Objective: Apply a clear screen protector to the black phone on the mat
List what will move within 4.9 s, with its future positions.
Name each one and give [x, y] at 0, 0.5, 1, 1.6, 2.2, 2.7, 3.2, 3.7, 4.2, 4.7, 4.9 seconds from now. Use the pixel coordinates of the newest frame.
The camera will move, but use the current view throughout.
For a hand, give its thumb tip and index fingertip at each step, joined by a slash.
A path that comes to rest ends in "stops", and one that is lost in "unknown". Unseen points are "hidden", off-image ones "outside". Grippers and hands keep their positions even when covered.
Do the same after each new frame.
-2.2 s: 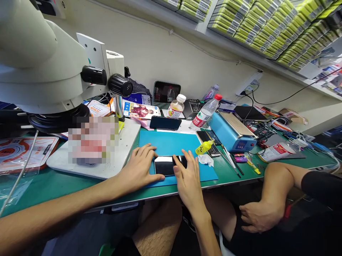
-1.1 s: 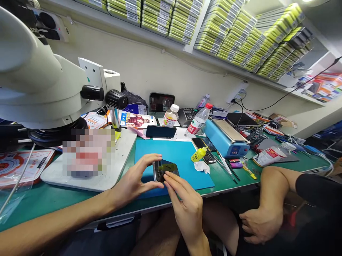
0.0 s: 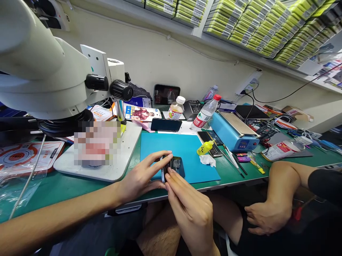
left hand: [167, 186]/[174, 156] [166, 187]/[174, 158] [168, 184]/[177, 167] [169, 183]/[178, 163] [168, 182]/[179, 162] [168, 182]/[175, 162] [168, 181]/[174, 164] [168, 181]/[175, 164] [167, 180]/[173, 163] [165, 172]/[169, 154] [165, 173]/[168, 154]
right hand: [172, 187]/[164, 175] [170, 187]/[166, 177] [169, 187]/[167, 177] [170, 185]/[168, 176] [171, 184]/[169, 175] [172, 185]/[168, 175] [173, 185]/[170, 174] [174, 184]/[170, 175] [182, 187]/[180, 173] [179, 188]/[182, 169] [175, 192]/[181, 170]

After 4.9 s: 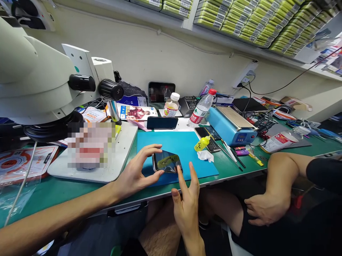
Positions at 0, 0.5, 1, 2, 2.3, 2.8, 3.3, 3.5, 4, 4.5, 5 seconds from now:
left hand: [161, 171]/[162, 152] [160, 171]/[163, 150] [161, 169]/[163, 147] [160, 168]/[159, 142] [160, 170]/[158, 144] [160, 170]/[157, 147] [159, 170]/[158, 148] [159, 170]/[159, 148] [159, 169]/[156, 149] stops
right hand: [172, 190]/[178, 167] [170, 193]/[175, 165] [169, 194]/[173, 162] [164, 172]/[170, 150] [174, 169]/[176, 149] [167, 178]/[172, 155] [162, 181]/[168, 155] [161, 182]/[166, 156] [168, 167]/[175, 148] [156, 172]/[160, 152] [158, 168]/[163, 150]

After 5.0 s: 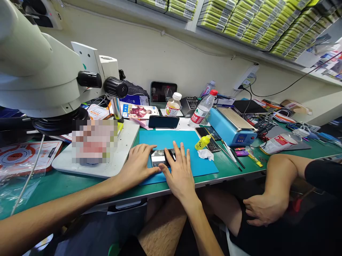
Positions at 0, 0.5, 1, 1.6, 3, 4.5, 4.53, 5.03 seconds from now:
white cleaning wipe: [206, 154] [206, 154] [203, 154] [179, 157] [146, 152] [178, 149] [179, 149] [182, 160]
left hand: [160, 165]/[157, 147] [159, 166]/[157, 149] [160, 167]/[157, 148] [160, 166]/[158, 147] [141, 143]/[147, 137] [139, 138]/[146, 133] [136, 136]/[144, 131] [136, 136]/[146, 132]
right hand: [159, 165]/[164, 148] [181, 168]/[174, 160] [205, 154]/[204, 153] [181, 162]/[178, 152] [141, 169]/[145, 155] [184, 159]/[182, 149] [184, 159]/[182, 149] [190, 159]/[186, 159]

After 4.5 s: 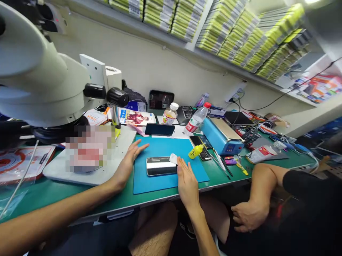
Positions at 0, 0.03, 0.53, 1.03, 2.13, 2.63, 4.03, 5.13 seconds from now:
white cleaning wipe: [174, 159] [174, 158] [177, 170] [194, 178] [194, 178] [194, 178] [188, 173] [157, 159]
small yellow squeeze bottle: [196, 151] [196, 151] [196, 151] [196, 152] [169, 185] [179, 185] [198, 160] [198, 160]
left hand: [137, 147]/[143, 140] [133, 145]/[142, 139] [134, 144]/[143, 140] [134, 143]/[145, 140] [143, 151]/[149, 148] [143, 152]/[149, 147] [154, 174]/[154, 154] [144, 157]/[150, 151]
right hand: [178, 168]/[177, 158] [178, 168]/[177, 157] [184, 168]/[180, 168] [194, 154]/[207, 149] [166, 189]/[169, 177] [175, 186]/[177, 176] [188, 179]/[186, 175] [148, 174]/[154, 158]

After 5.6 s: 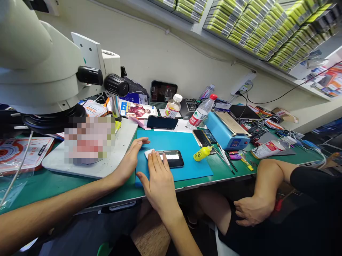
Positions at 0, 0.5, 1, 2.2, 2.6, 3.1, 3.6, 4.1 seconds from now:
white cleaning wipe: [149, 154] [157, 155] [160, 159] [171, 158] [178, 154] [182, 158] [184, 161] [186, 159]
left hand: [140, 141]/[148, 140] [140, 141]/[148, 139] [142, 142]/[149, 139] [145, 147]/[151, 142] [148, 150]/[152, 142] [156, 134]/[159, 131] [161, 140]/[160, 136] [160, 172]/[156, 152]
right hand: [137, 173]/[147, 153] [146, 175]/[155, 156] [149, 180]/[158, 160] [161, 175]/[169, 157] [171, 165]/[177, 151] [173, 169]/[179, 155] [175, 170]/[180, 157] [172, 172]/[180, 157]

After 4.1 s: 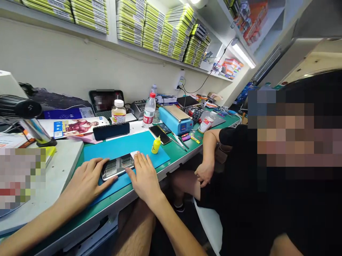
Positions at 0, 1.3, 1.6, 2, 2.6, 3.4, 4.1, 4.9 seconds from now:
white cleaning wipe: [134, 154] [126, 159] [126, 157] [124, 154] [96, 162] [132, 149] [91, 164] [128, 149]
left hand: [115, 177]/[109, 160] [111, 175]/[106, 159] [107, 175]/[102, 153] [103, 174]/[103, 153] [88, 163]/[91, 149] [104, 172]/[107, 155] [103, 172]/[95, 148] [105, 174]/[109, 156]
right hand: [126, 172]/[134, 155] [116, 179]/[122, 161] [118, 174]/[124, 156] [113, 168]/[123, 153] [86, 183]/[94, 163] [127, 165]/[132, 148] [86, 190]/[90, 166] [127, 160]/[128, 145]

